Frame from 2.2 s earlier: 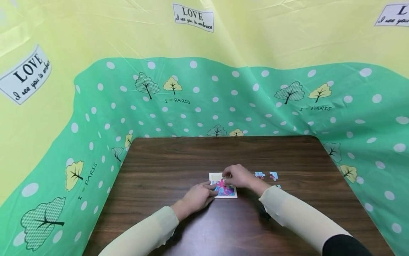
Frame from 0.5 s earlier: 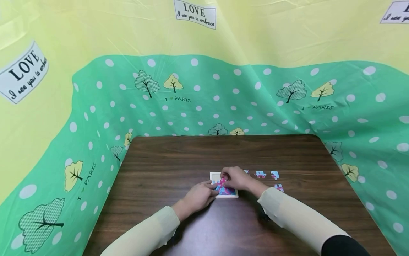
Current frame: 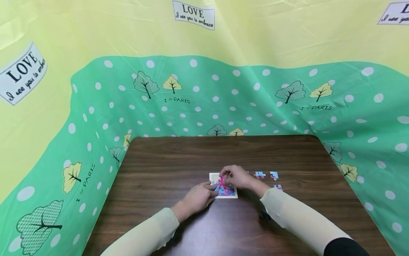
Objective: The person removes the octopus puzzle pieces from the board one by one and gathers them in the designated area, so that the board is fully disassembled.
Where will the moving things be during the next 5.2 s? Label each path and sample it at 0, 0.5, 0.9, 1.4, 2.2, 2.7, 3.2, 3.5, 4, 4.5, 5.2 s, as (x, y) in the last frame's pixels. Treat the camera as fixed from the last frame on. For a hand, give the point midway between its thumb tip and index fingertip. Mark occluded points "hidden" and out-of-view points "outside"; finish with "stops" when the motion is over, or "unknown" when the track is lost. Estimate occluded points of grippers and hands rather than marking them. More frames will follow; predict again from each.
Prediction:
pink center puzzle piece: (222, 181) (239, 179) (256, 182) (263, 187) stops
right hand: (229, 181) (245, 176) (263, 178) (270, 184) (269, 184) (264, 181) (239, 178) (229, 181) (223, 182) stops

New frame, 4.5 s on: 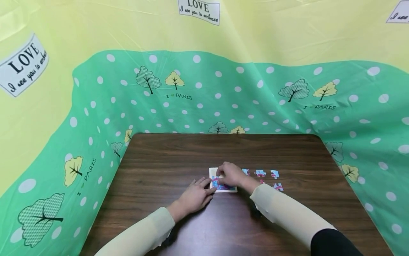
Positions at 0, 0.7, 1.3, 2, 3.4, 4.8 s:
blue and magenta edge puzzle piece: (216, 180) (217, 179) (218, 178) (228, 176) (247, 184) hidden
right hand: (224, 181) (224, 179) (225, 180) (236, 175) (256, 183) (235, 185)

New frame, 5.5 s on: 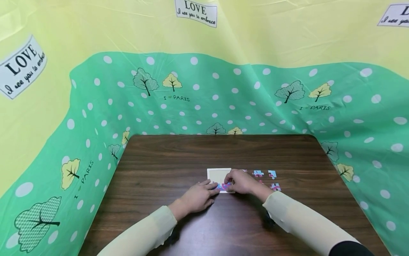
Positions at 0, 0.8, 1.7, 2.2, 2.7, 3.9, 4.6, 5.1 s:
purple and blue corner puzzle piece: (228, 186) (228, 186) (230, 184) (245, 183) (267, 191) (280, 201) stops
right hand: (232, 188) (233, 186) (235, 182) (251, 181) (274, 189) (287, 198) (286, 197) (267, 183)

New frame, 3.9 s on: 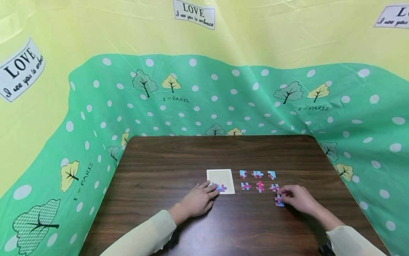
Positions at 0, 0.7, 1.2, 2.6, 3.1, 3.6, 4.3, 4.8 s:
blue and purple edge puzzle piece: (222, 188) (222, 188) (222, 188) (221, 188) (221, 189) (221, 188) (222, 187) (234, 186)
right hand: (286, 198) (285, 197) (266, 184) (228, 189) (228, 189) (229, 188) (229, 186) (241, 184)

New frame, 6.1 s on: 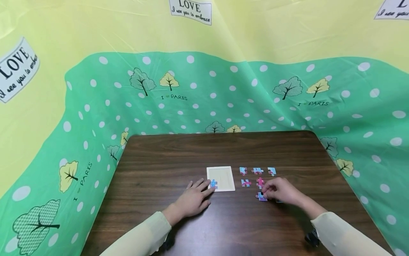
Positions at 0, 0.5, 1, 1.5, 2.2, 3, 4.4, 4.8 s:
right hand: (270, 195) (271, 196) (271, 196) (267, 190) (234, 180) (220, 184) stops

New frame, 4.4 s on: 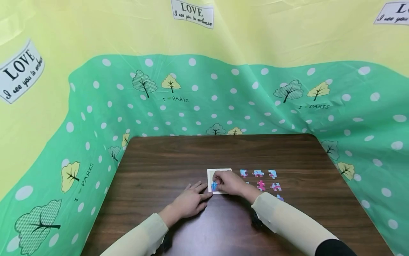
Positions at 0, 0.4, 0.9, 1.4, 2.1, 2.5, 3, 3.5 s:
light blue corner puzzle piece: (215, 186) (215, 187) (229, 186) (245, 188) (248, 196) stops
right hand: (222, 186) (222, 186) (234, 183) (250, 186) (256, 193) stops

